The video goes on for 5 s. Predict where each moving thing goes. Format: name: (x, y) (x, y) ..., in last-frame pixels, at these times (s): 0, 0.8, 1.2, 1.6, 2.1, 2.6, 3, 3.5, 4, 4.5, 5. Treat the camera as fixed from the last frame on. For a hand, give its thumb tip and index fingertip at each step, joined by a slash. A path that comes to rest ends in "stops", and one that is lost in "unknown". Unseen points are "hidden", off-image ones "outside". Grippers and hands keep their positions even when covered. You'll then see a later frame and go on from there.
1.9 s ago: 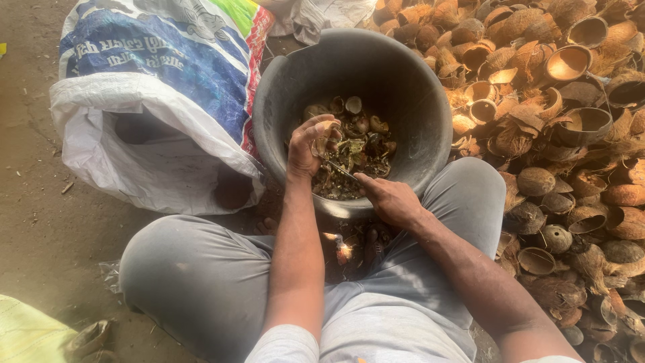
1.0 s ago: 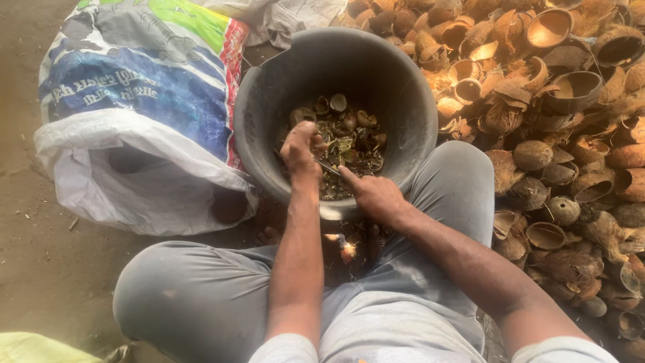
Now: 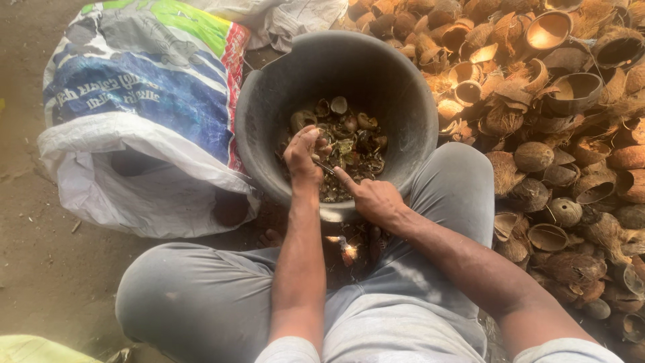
knife with dark handle: (330, 169) (332, 170) (329, 171) (334, 161) (346, 158) (346, 155) (346, 153) (338, 154) (335, 166) (335, 170) (329, 173)
small coconut shell piece: (311, 140) (307, 147) (306, 145) (301, 149) (281, 144) hidden hidden hidden hidden hidden hidden
coconut shell half: (230, 208) (230, 208) (230, 208) (230, 208) (230, 208) (207, 205) (187, 202) (160, 198) (290, 156) (300, 162) (308, 158)
left hand: (313, 131)/(314, 124) (304, 132)/(308, 126) (306, 130)/(305, 128) (288, 136)/(297, 132) (262, 132)/(279, 124) (150, 158)/(155, 150) (234, 193)/(217, 195) (134, 218)/(144, 184) (269, 148)/(288, 126) (295, 156)/(306, 139) (300, 147)/(311, 136)
right hand: (362, 191)/(338, 162) (365, 187)/(339, 164) (357, 190)/(336, 163) (346, 180)/(338, 160) (357, 175)/(352, 154) (351, 176)/(352, 151) (351, 168)/(353, 156) (346, 165)/(341, 158) (348, 178)/(342, 164) (348, 177)/(346, 168) (339, 179)/(334, 171)

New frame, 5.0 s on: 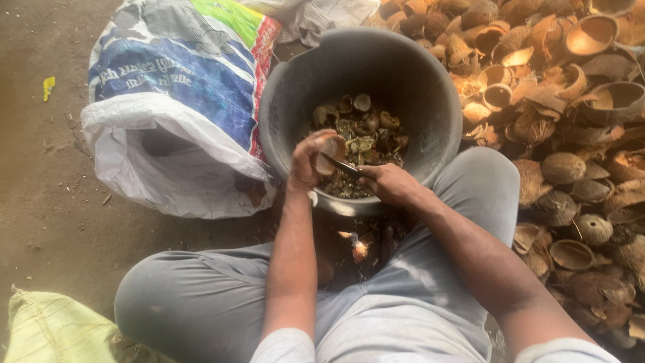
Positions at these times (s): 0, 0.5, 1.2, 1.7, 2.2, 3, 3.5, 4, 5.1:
knife with dark handle: (349, 169) (357, 158) (406, 127) (383, 130) (380, 127) (378, 133) (376, 128) (380, 128) (413, 111)
coconut shell half: (330, 153) (315, 143) (380, 140) (362, 151) (358, 150) (352, 154) (354, 151) (360, 146) (382, 120)
grey plastic basin: (360, 120) (360, 120) (360, 120) (351, 124) (352, 119) (344, 122) (347, 120) (355, 102) (356, 89)
left hand: (321, 142)/(334, 131) (303, 130)/(311, 119) (274, 144)/(273, 144) (323, 194)/(322, 197) (333, 206)/(332, 210) (329, 206)/(329, 209) (334, 204)/(335, 207) (324, 193)/(323, 195) (340, 187)/(337, 178)
right hand: (358, 176)/(354, 168) (371, 172)/(366, 163) (391, 143)/(400, 130) (370, 145)/(379, 133) (369, 142)/(377, 133) (366, 151)/(371, 139) (366, 143)/(371, 132) (369, 141)/(376, 131) (394, 127)/(406, 117)

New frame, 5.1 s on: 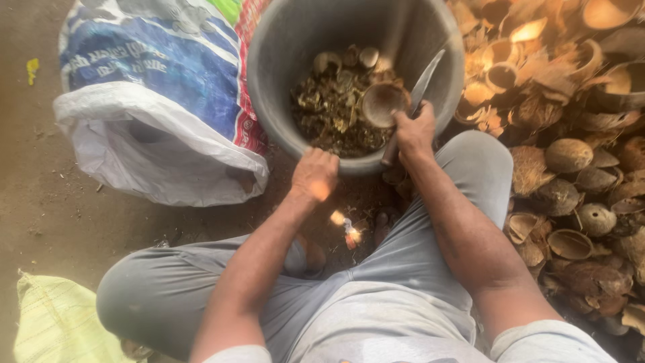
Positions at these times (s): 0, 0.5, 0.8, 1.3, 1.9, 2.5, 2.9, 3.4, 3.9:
knife with dark handle: (417, 96) (372, 124) (372, 132) (357, 151) (351, 164) (337, 175) (324, 175) (333, 165) (334, 168)
coconut shell half: (385, 104) (350, 152) (330, 151) (323, 148) (328, 158) (324, 149) (305, 152) (302, 145) (305, 143)
grey plastic basin: (355, 71) (341, 139) stops
left hand: (336, 177)/(334, 167) (312, 135)/(334, 150) (303, 138)/(322, 136) (311, 135)/(325, 129) (332, 140)/(336, 145) (314, 134)/(320, 133) (303, 133)/(303, 130) (278, 136)/(301, 121) (288, 134)/(304, 118)
right hand: (396, 113)/(410, 102) (364, 154)/(370, 136) (369, 149)/(373, 135) (367, 165)/(368, 156) (371, 168)/(367, 165) (356, 185)/(350, 175) (339, 185)/(334, 176) (356, 178)/(340, 163) (364, 183)/(345, 163)

